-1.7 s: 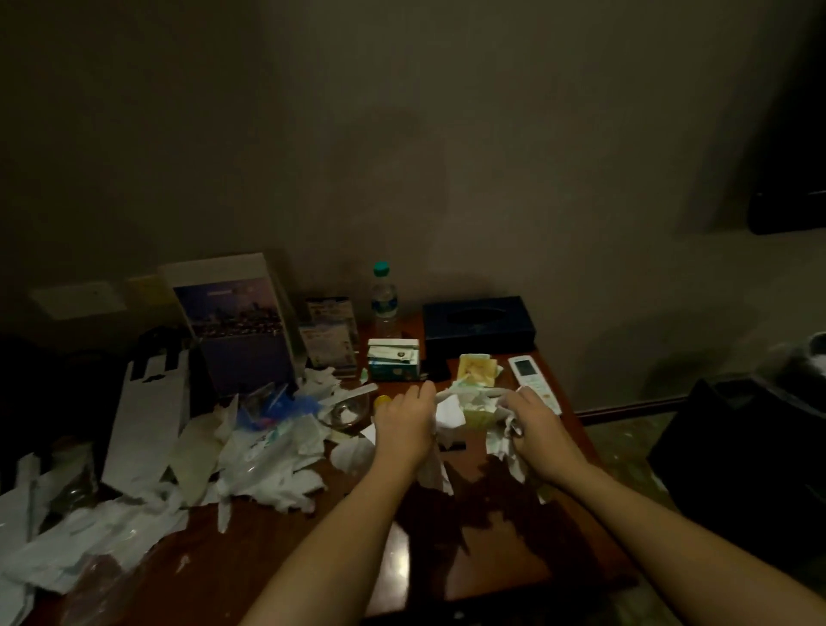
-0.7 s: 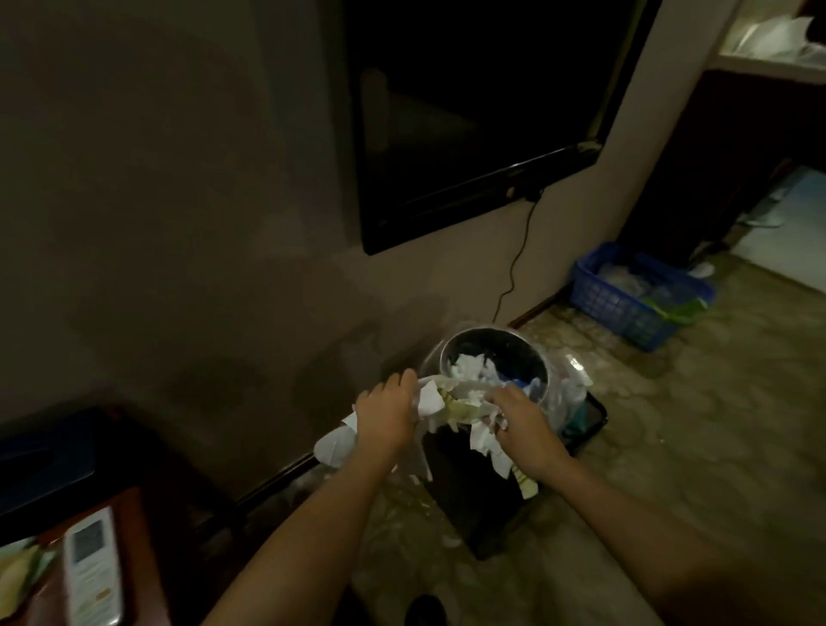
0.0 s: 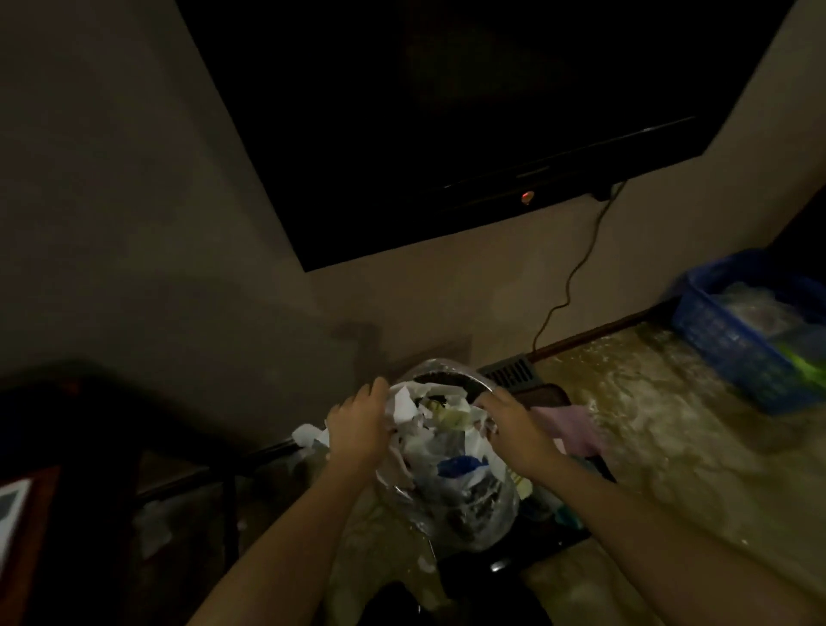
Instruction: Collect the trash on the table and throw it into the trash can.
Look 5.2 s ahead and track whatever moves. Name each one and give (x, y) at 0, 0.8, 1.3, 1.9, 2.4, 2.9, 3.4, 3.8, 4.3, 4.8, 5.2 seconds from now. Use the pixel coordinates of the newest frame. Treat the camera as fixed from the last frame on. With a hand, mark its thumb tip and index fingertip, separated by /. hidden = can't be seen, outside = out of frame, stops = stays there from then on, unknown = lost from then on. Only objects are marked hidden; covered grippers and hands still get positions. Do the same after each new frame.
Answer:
bunch of paper scraps and wrappers: (436, 419) (402, 417) (436, 396) (452, 420) (449, 420) (434, 444) (434, 444) hidden hidden hidden hidden
left hand: (385, 408)/(383, 388) (364, 406)/(358, 382) (433, 412)/(423, 369) (438, 431)/(430, 402) (439, 439)/(430, 397) (407, 447)/(384, 406) (234, 597)/(209, 541) outside outside outside outside
right hand: (489, 422)/(473, 412) (460, 438)/(448, 415) (469, 432)/(452, 393) (468, 453)/(462, 427) (463, 434)/(458, 411) (441, 430)/(433, 406) (283, 537)/(280, 504) outside outside outside outside

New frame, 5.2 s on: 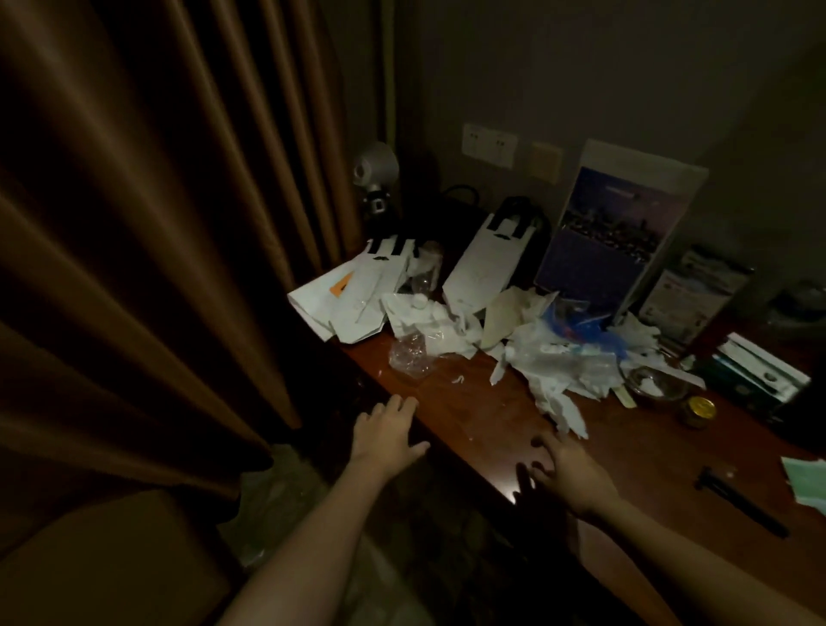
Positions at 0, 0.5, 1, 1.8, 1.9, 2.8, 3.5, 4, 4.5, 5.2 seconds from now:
crumpled white tissue with clear plastic: (426, 327) (426, 327) (427, 322) (429, 330) (430, 331) (436, 330) (448, 342) (448, 345) (498, 315) (514, 332)
crumpled white tissue: (555, 391) (555, 391) (547, 381) (541, 378) (546, 385) (522, 362) (509, 380) (507, 390) (554, 353) (580, 359)
left hand: (431, 438)/(417, 397) (442, 381)/(437, 324) (431, 375)/(444, 331) (444, 366)/(459, 344) (445, 362)/(457, 344) (469, 336)/(476, 331) (478, 362)/(501, 340) (474, 350)/(481, 353) (498, 322)/(504, 313) (510, 339)/(516, 326)
right hand: (526, 462)/(528, 440) (519, 408)/(532, 367) (530, 391)/(526, 382) (541, 382)/(546, 367) (546, 385)/(551, 361) (528, 366)/(527, 359) (506, 380)/(506, 367) (517, 400)/(513, 387) (544, 356)/(546, 343) (580, 371)/(576, 355)

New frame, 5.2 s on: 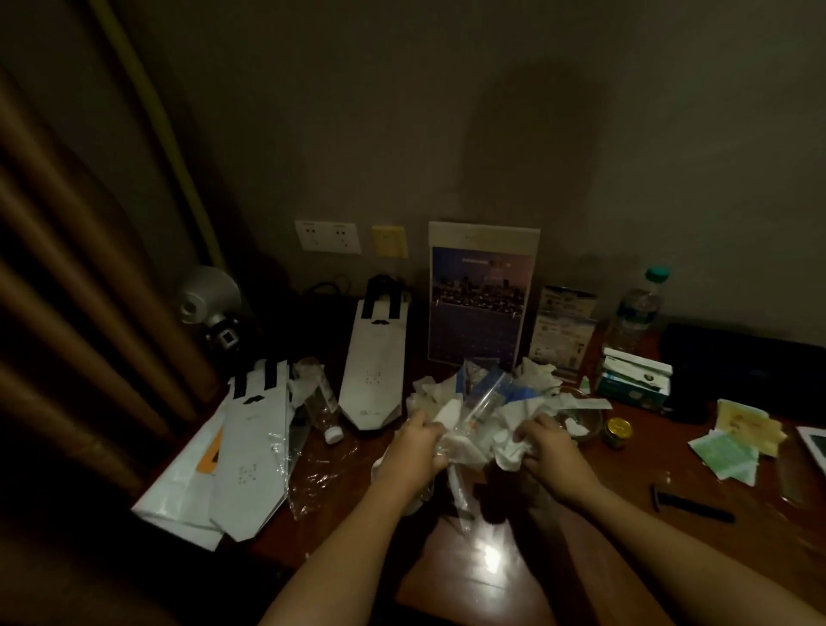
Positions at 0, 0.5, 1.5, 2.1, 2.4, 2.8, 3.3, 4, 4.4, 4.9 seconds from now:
crumpled white tissue with clear plastic: (445, 439) (544, 504) outside outside outside outside outside outside outside outside
crumpled white tissue: (516, 436) (639, 536) outside outside outside outside outside outside outside outside
left hand: (446, 451)/(445, 430) (540, 525)/(548, 499) outside outside outside outside outside outside outside outside
right hand: (526, 455)/(515, 438) (648, 581)/(637, 553) outside outside outside outside outside outside outside outside

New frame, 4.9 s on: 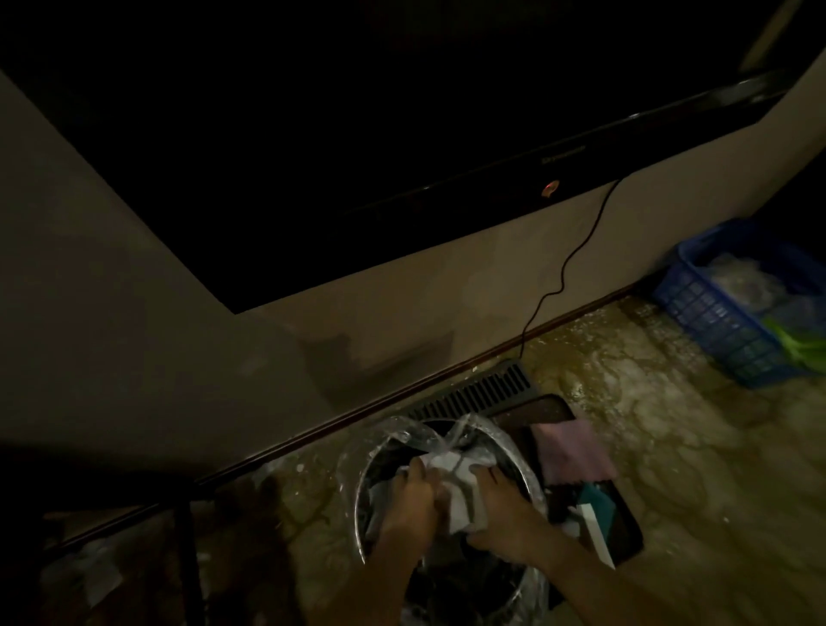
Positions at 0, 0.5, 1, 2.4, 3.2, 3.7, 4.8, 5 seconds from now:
crumpled white tissue with clear plastic: (445, 484) (450, 490) (436, 501) hidden hidden hidden hidden hidden
crumpled white tissue: (472, 490) (471, 485) (459, 511) hidden hidden hidden hidden hidden
left hand: (442, 507)/(432, 462) (439, 497)/(434, 451) (431, 533)/(401, 472) unknown
right hand: (459, 529)/(468, 455) (462, 516)/(465, 461) (470, 536)/(457, 467) outside unknown

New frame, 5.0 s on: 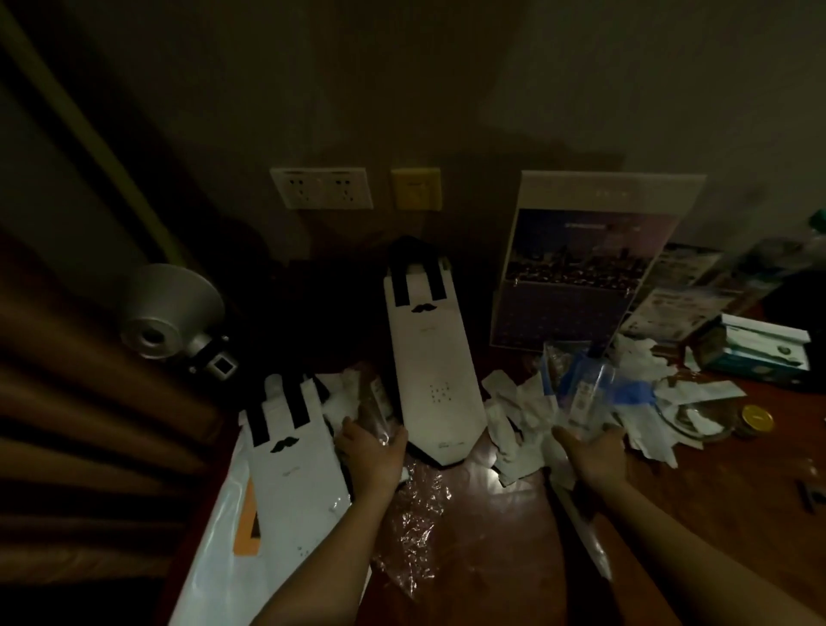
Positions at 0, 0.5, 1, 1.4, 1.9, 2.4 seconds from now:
empty clear plastic bottle: (587, 403) (653, 449) (644, 450) (608, 435) (608, 445) (619, 469)
clear bottle with white and orange label: (376, 416) (430, 393) (557, 404) (548, 398) (545, 401) (548, 420)
blue plastic wrapper: (630, 392) (630, 392) (630, 392) (630, 392) (635, 422) (649, 441)
left hand: (403, 425)/(344, 418) (466, 426)/(410, 398) (578, 442)/(533, 406) (577, 444)/(520, 401) (591, 451)/(527, 409) (570, 475)/(526, 432)
right hand: (558, 428)/(596, 426) (625, 474)/(653, 472) (637, 498)/(665, 461) (615, 474)/(626, 427) (612, 478)/(627, 440) (619, 503)/(638, 491)

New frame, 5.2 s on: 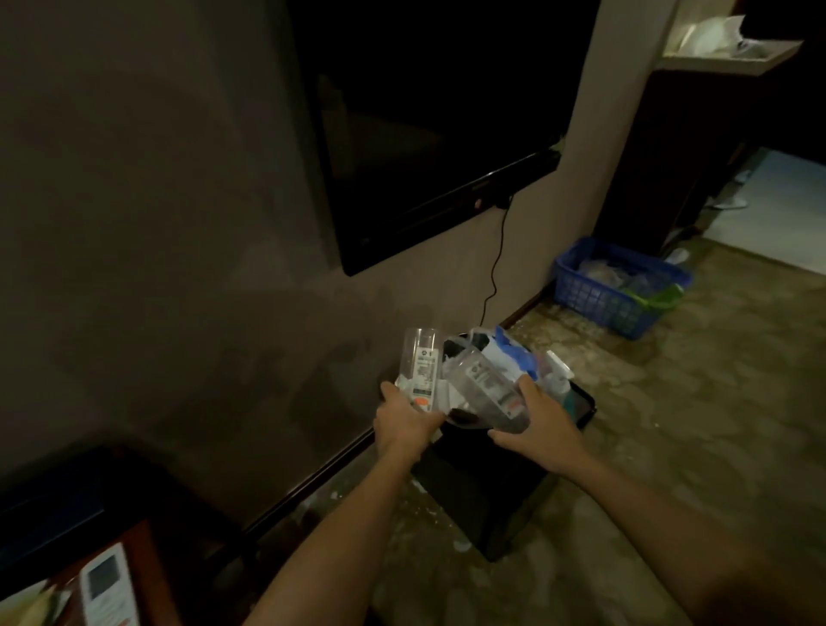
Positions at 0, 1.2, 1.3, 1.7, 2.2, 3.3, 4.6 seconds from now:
empty clear plastic bottle: (488, 387) (468, 373) (471, 382) (472, 370) hidden hidden hidden
clear bottle with white and orange label: (421, 373) (427, 343) (427, 343) (440, 329) (489, 352) (479, 359) hidden
blue plastic wrapper: (515, 352) (478, 351) (475, 357) (479, 347) hidden hidden hidden
left hand: (441, 410)/(405, 392) (444, 370)/(414, 363) (443, 371)/(414, 363) (455, 357)/(424, 348) (489, 380)/(457, 358) (474, 366)/(450, 342) unknown
right hand: (484, 430)/(507, 388) (486, 396)/(469, 372) (485, 394)/(467, 367) (486, 393)/(471, 359) (508, 370)/(500, 352) (489, 361)/(489, 343) outside

